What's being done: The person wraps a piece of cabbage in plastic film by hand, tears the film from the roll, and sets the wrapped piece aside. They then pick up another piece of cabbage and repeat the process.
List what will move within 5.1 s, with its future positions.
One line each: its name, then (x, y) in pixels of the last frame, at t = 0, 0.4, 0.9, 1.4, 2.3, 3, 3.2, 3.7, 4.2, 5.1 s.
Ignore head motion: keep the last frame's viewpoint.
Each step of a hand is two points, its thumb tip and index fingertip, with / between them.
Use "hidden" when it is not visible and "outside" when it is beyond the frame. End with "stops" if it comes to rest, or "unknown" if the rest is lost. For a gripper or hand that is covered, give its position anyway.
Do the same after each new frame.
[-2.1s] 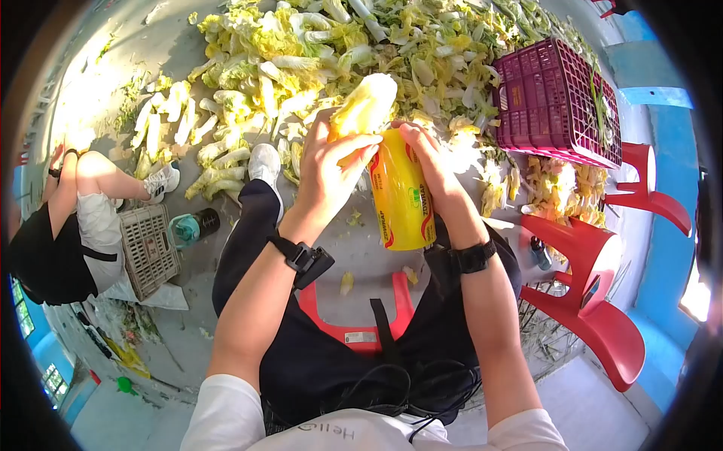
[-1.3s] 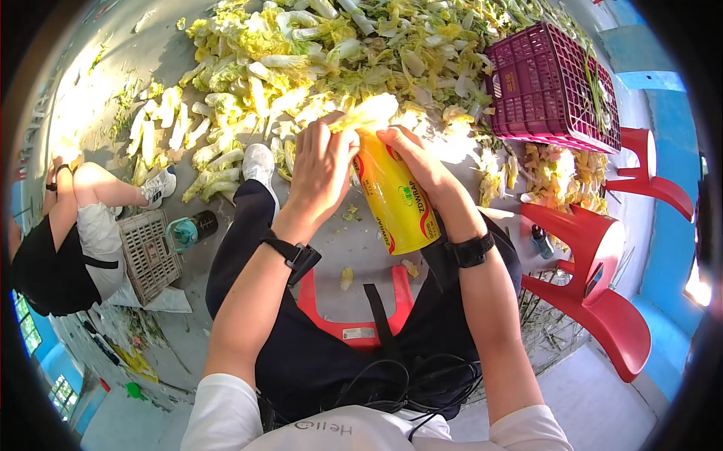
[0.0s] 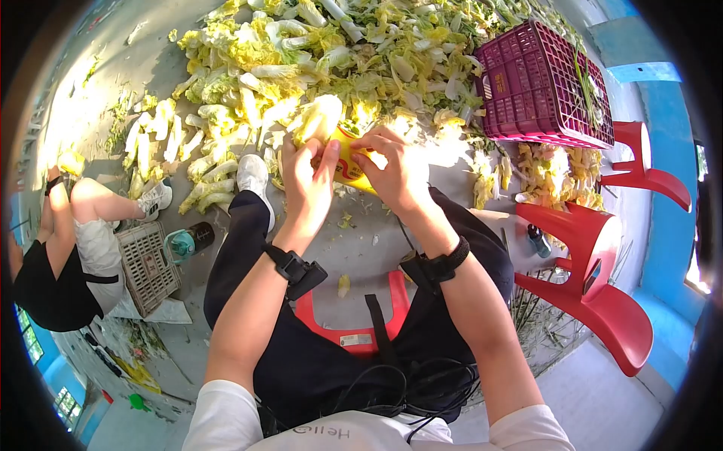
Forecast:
yellow roll of plastic film: (356, 166) (355, 166) (356, 173) (358, 176) (360, 182) (356, 189) (357, 211) (365, 208) (351, 193) (318, 222)
small pale cabbage heart: (319, 122) (325, 125) (328, 129) (329, 128) (339, 126) (329, 139) (332, 139) (331, 162) (331, 146) (288, 185)
left hand: (335, 145)/(325, 161) (345, 148)/(336, 165) (347, 152)/(334, 169) (349, 151)/(332, 163) (350, 161)/(346, 140) (321, 171)/(315, 158) (331, 191)/(324, 161) (353, 184)/(348, 179) (334, 166)/(326, 163) (285, 213)/(277, 202)
right hand: (357, 160)/(357, 146) (358, 159)/(362, 153) (359, 160)/(363, 155) (364, 158)/(369, 151) (371, 156)/(366, 150) (357, 170)/(343, 171) (354, 171)/(346, 175) (360, 171)/(355, 161) (353, 178)/(369, 152) (312, 206)/(323, 151)

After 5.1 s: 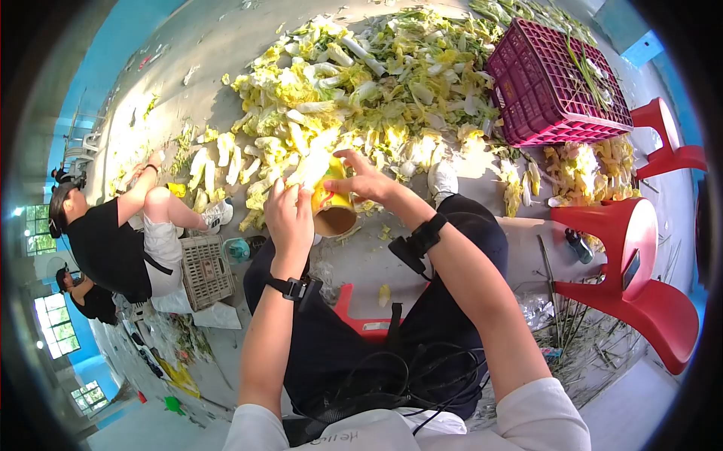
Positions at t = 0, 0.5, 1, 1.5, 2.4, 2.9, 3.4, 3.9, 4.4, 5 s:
yellow roll of plastic film: (333, 201) (336, 154) (329, 141) (331, 149) (348, 141) (352, 146) (373, 153) (373, 124) (379, 134) (359, 140)
small pale cabbage heart: (308, 171) (308, 158) (298, 140) (310, 127) (332, 104) (333, 113) (337, 149) (362, 159) (365, 160) (360, 157)
left hand: (306, 189)/(302, 185) (312, 178)/(310, 167) (286, 136)/(318, 137) (310, 138)/(328, 134) (348, 143)/(342, 127) (348, 142)/(346, 137) (341, 151)/(345, 153) (360, 158)/(351, 145) (361, 160)/(361, 150) (337, 144)/(344, 138)
right hand: (327, 187)/(339, 153) (324, 157)/(355, 124) (326, 161)/(348, 101) (345, 157)/(355, 143) (365, 133)/(366, 138) (369, 127)/(368, 131) (399, 125)/(397, 130) (379, 131)/(378, 135) (367, 148)/(375, 144) (361, 148)/(367, 137)

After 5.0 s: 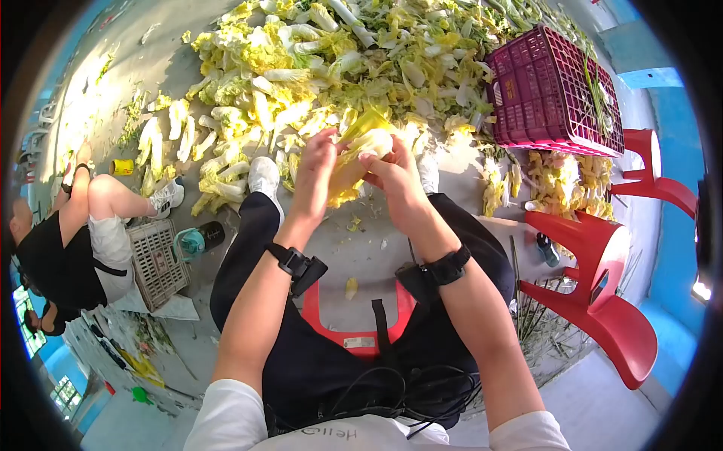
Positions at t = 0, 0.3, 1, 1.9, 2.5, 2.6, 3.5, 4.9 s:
yellow roll of plastic film: (359, 141) (335, 161) (331, 144) (326, 138) (325, 133) (323, 134) (337, 142) (329, 144)
small pale cabbage heart: (358, 163) (373, 172) (375, 168) (373, 173) (374, 174) (370, 174) (379, 165) (369, 173)
left hand: (330, 145)/(336, 133) (310, 137)/(344, 142) (316, 141)/(334, 139) (338, 147)/(325, 134) (346, 147)/(313, 142) (343, 146)/(309, 142) (355, 150)/(340, 141) (350, 157)/(312, 143)
right hand: (363, 154)/(369, 137) (378, 144)/(362, 131) (379, 145)/(374, 137) (368, 155)/(372, 156) (367, 150)/(368, 146) (364, 154)/(364, 145) (365, 147)/(387, 136) (353, 177)/(357, 150)

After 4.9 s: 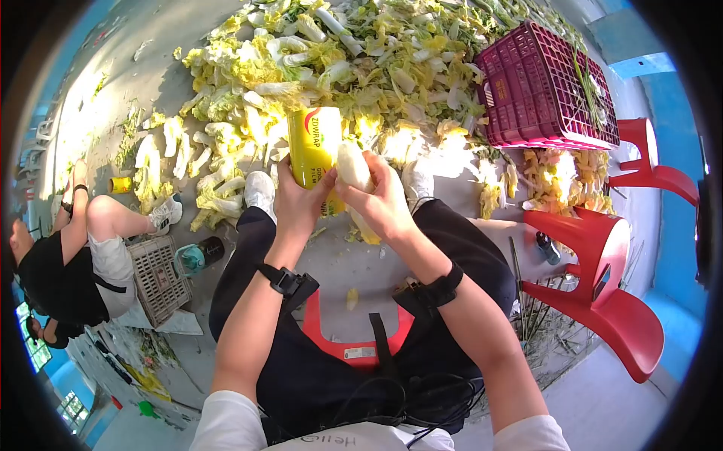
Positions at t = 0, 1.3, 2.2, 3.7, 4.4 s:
yellow roll of plastic film: (317, 158) (344, 206) (340, 231) (287, 188) (252, 199)
small pale cabbage heart: (357, 186) (388, 211) (385, 216) (430, 168) hidden
left hand: (337, 171)/(301, 157) (338, 179)/(339, 172) (329, 180)/(325, 182) (248, 159)/(248, 160) (221, 167)/(230, 169)
right hand: (341, 191)/(344, 164) (354, 177)/(355, 182) (353, 189)/(354, 185) (469, 132)/(462, 136) (301, 68)/(304, 82)

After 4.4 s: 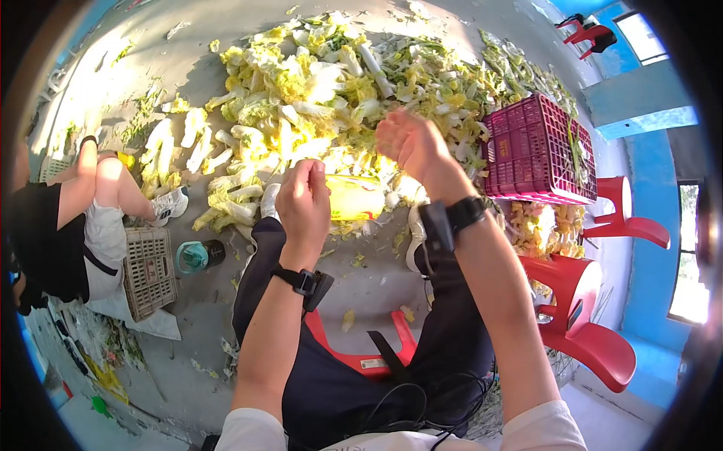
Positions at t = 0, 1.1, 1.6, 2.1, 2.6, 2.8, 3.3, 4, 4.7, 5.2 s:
yellow roll of plastic film: (350, 198) (468, 249) (462, 252) stops
left hand: (316, 164)/(318, 168) (408, 166)/(395, 180) (417, 165)/(403, 174) (402, 215)/(389, 221) (401, 220)/(386, 222) (402, 212)/(387, 218) (398, 220)/(384, 223) (397, 220)/(380, 224) (385, 196)/(373, 202) (329, 166)/(326, 171)
right hand: (401, 105)/(386, 114) (467, 256)/(483, 241) (481, 242)/(490, 235) (431, 156)/(434, 152) (380, 168)/(393, 143) (379, 168)/(386, 152) (385, 146)/(378, 142) (324, 223)/(317, 219) (357, 178)/(356, 174) (433, 160)/(433, 153)

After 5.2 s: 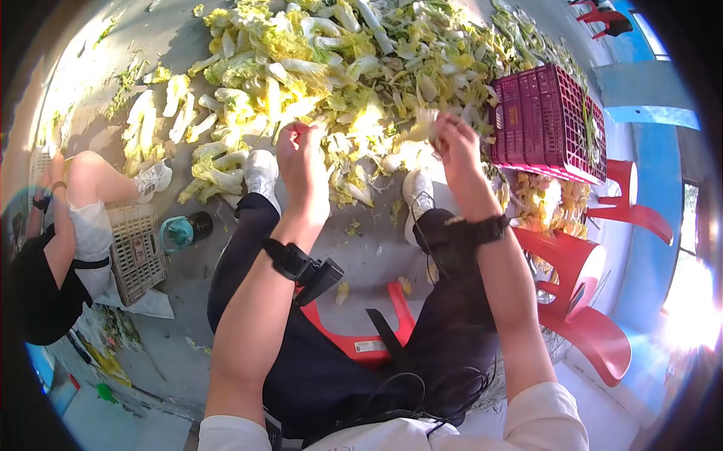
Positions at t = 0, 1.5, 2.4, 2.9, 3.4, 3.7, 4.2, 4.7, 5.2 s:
bunch of loose cabbage leaves: hidden hidden hidden (367, 135) (377, 130) (400, 151) (402, 152) (412, 144) hidden
left hand: (315, 127)/(312, 132) (287, 130)/(279, 139) (321, 126)/(309, 133) (321, 127)/(306, 132) (346, 124)/(335, 120) (393, 132)/(384, 128) (389, 140)/(376, 136) (397, 138)/(381, 130) (385, 134)/(380, 129)
right hand: (441, 121)/(441, 114) (360, 137)/(359, 115) (367, 153)/(370, 157) (359, 152)/(366, 131) (380, 120)/(382, 122) (409, 153)/(398, 152) (421, 150)/(419, 132) (437, 130)/(434, 128) (390, 155)/(384, 137)

